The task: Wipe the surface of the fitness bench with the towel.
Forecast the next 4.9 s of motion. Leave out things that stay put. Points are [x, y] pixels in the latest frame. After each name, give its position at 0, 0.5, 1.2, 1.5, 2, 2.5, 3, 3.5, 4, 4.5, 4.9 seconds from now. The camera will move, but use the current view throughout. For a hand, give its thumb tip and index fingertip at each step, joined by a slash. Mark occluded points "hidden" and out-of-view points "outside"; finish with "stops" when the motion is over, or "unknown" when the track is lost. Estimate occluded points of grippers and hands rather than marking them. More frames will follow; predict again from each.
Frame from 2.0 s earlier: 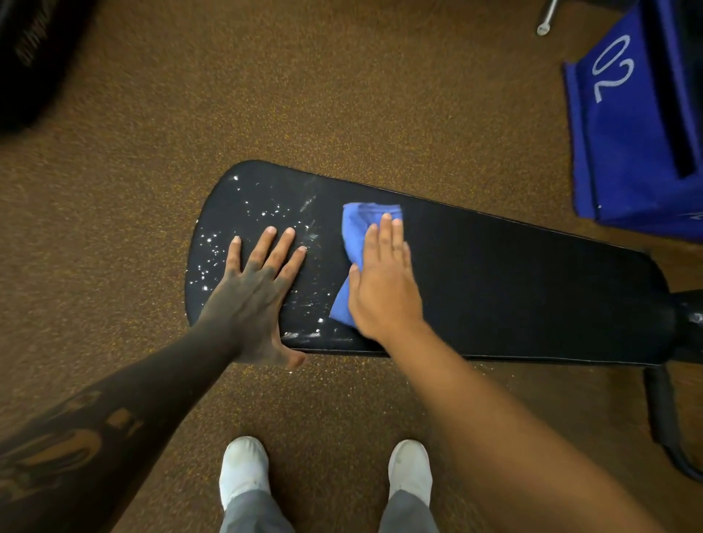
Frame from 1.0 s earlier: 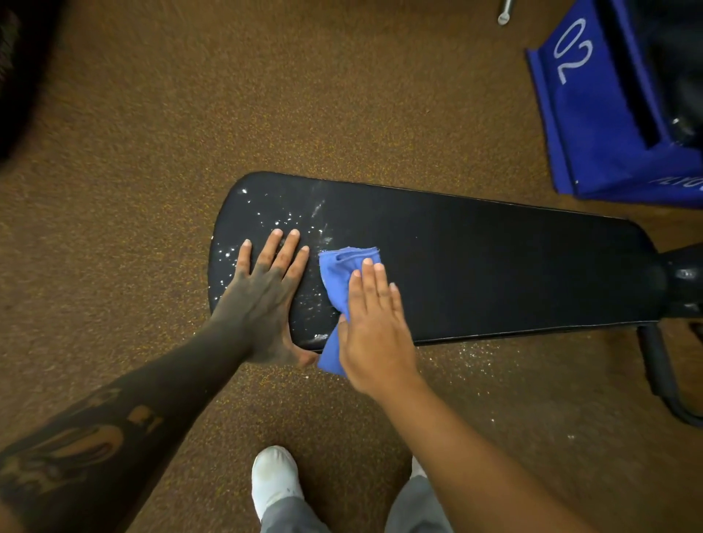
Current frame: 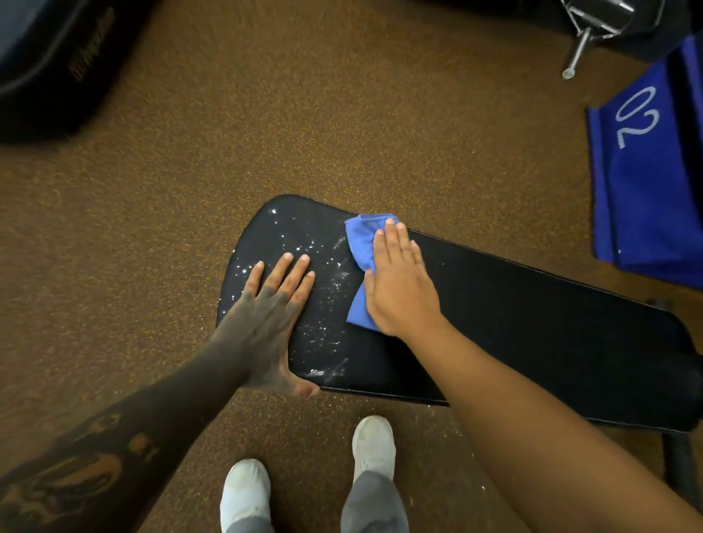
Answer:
blue folded towel: [375, 270] [357, 288] [337, 269] [329, 257] [331, 278] [326, 279] [317, 266] [301, 252] [287, 232] [274, 243] [267, 252]
left hand: [324, 393]/[308, 270] [328, 388]/[299, 271] [309, 335]/[285, 270] [306, 333]/[283, 271] [306, 331]/[283, 270] [278, 297]/[254, 251] [244, 268]/[231, 246] [238, 269]/[234, 248] [229, 266]/[234, 246] [225, 268]/[240, 249] [218, 262]/[249, 255]
right hand: [372, 267]/[385, 229] [343, 280]/[361, 235] [323, 265]/[333, 223] [316, 258]/[323, 214] [319, 278]/[323, 234] [313, 279]/[318, 236] [304, 264]/[303, 223] [290, 248]/[289, 209] [278, 222]/[278, 188] [260, 239]/[261, 202] [253, 250]/[252, 213]

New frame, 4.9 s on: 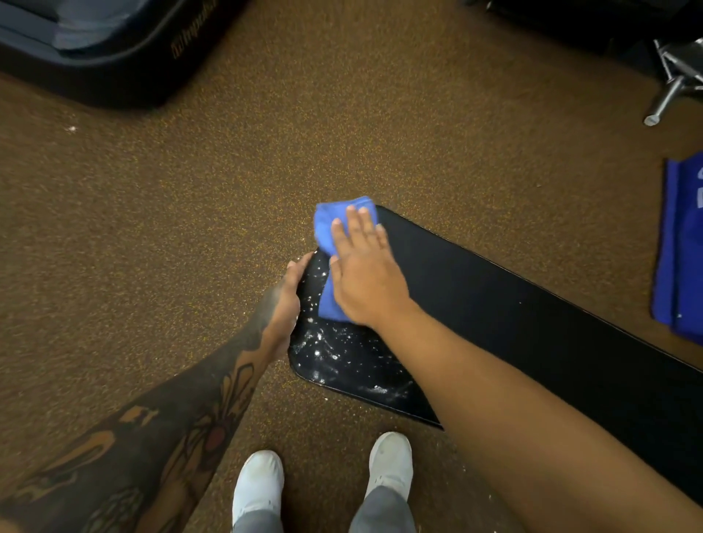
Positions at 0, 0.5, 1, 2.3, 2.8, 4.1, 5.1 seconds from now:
blue folded towel: [347, 259] [336, 282] [340, 269] [325, 311] [305, 338] [313, 311] [337, 343]
left hand: [298, 260]/[328, 259] [292, 263]/[327, 261] [284, 260]/[320, 258] [258, 259]/[311, 272] [270, 261]/[312, 270] [258, 266]/[308, 276] [303, 265]/[330, 283]
right hand: [336, 255]/[340, 218] [327, 286]/[321, 247] [337, 262]/[339, 225] [319, 310]/[328, 268] [288, 349]/[298, 297] [305, 307]/[319, 263] [332, 350]/[349, 306]

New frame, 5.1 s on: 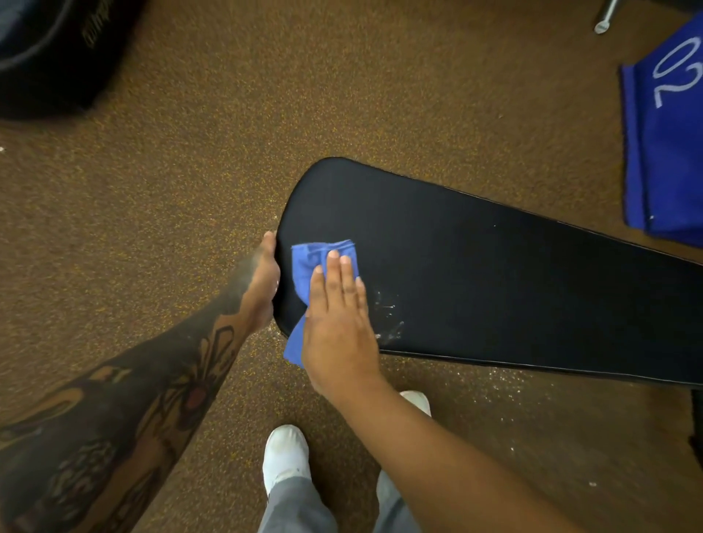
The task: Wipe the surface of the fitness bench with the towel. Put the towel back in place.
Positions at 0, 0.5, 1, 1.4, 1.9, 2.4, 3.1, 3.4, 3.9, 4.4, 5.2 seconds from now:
blue folded towel: [322, 300] [350, 317] [392, 314] [340, 316] [321, 317] [320, 323] [382, 323] [384, 309] [382, 314] [396, 262] outside
right hand: [318, 308]/[325, 262] [349, 332]/[359, 287] [391, 313]/[408, 275] [340, 329]/[346, 283] [330, 329]/[316, 281] [332, 340]/[317, 294] [389, 343]/[388, 299] [369, 305]/[385, 270] [379, 258]/[393, 239] [409, 209]/[417, 217] outside

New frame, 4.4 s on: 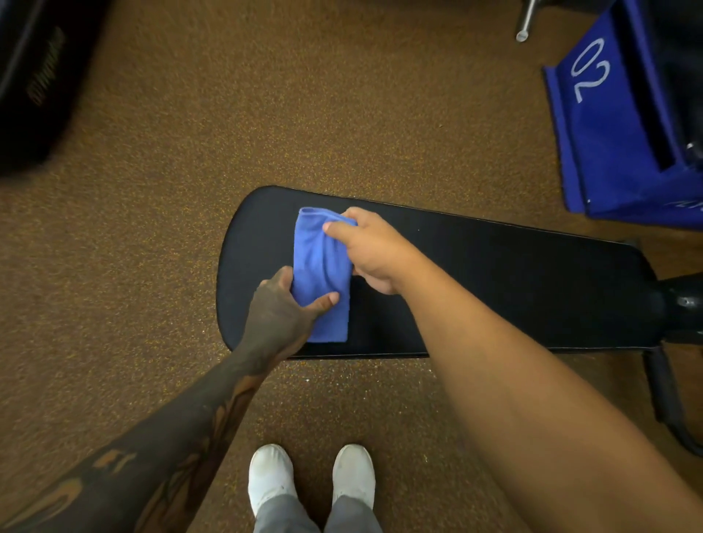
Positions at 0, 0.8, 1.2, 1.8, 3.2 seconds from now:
blue folded towel: [323, 275] [543, 145] outside outside outside
left hand: [334, 292]/[297, 298] [470, 106]/[448, 61] outside outside outside
right hand: [326, 227]/[333, 233] [647, 136]/[667, 83] outside outside outside

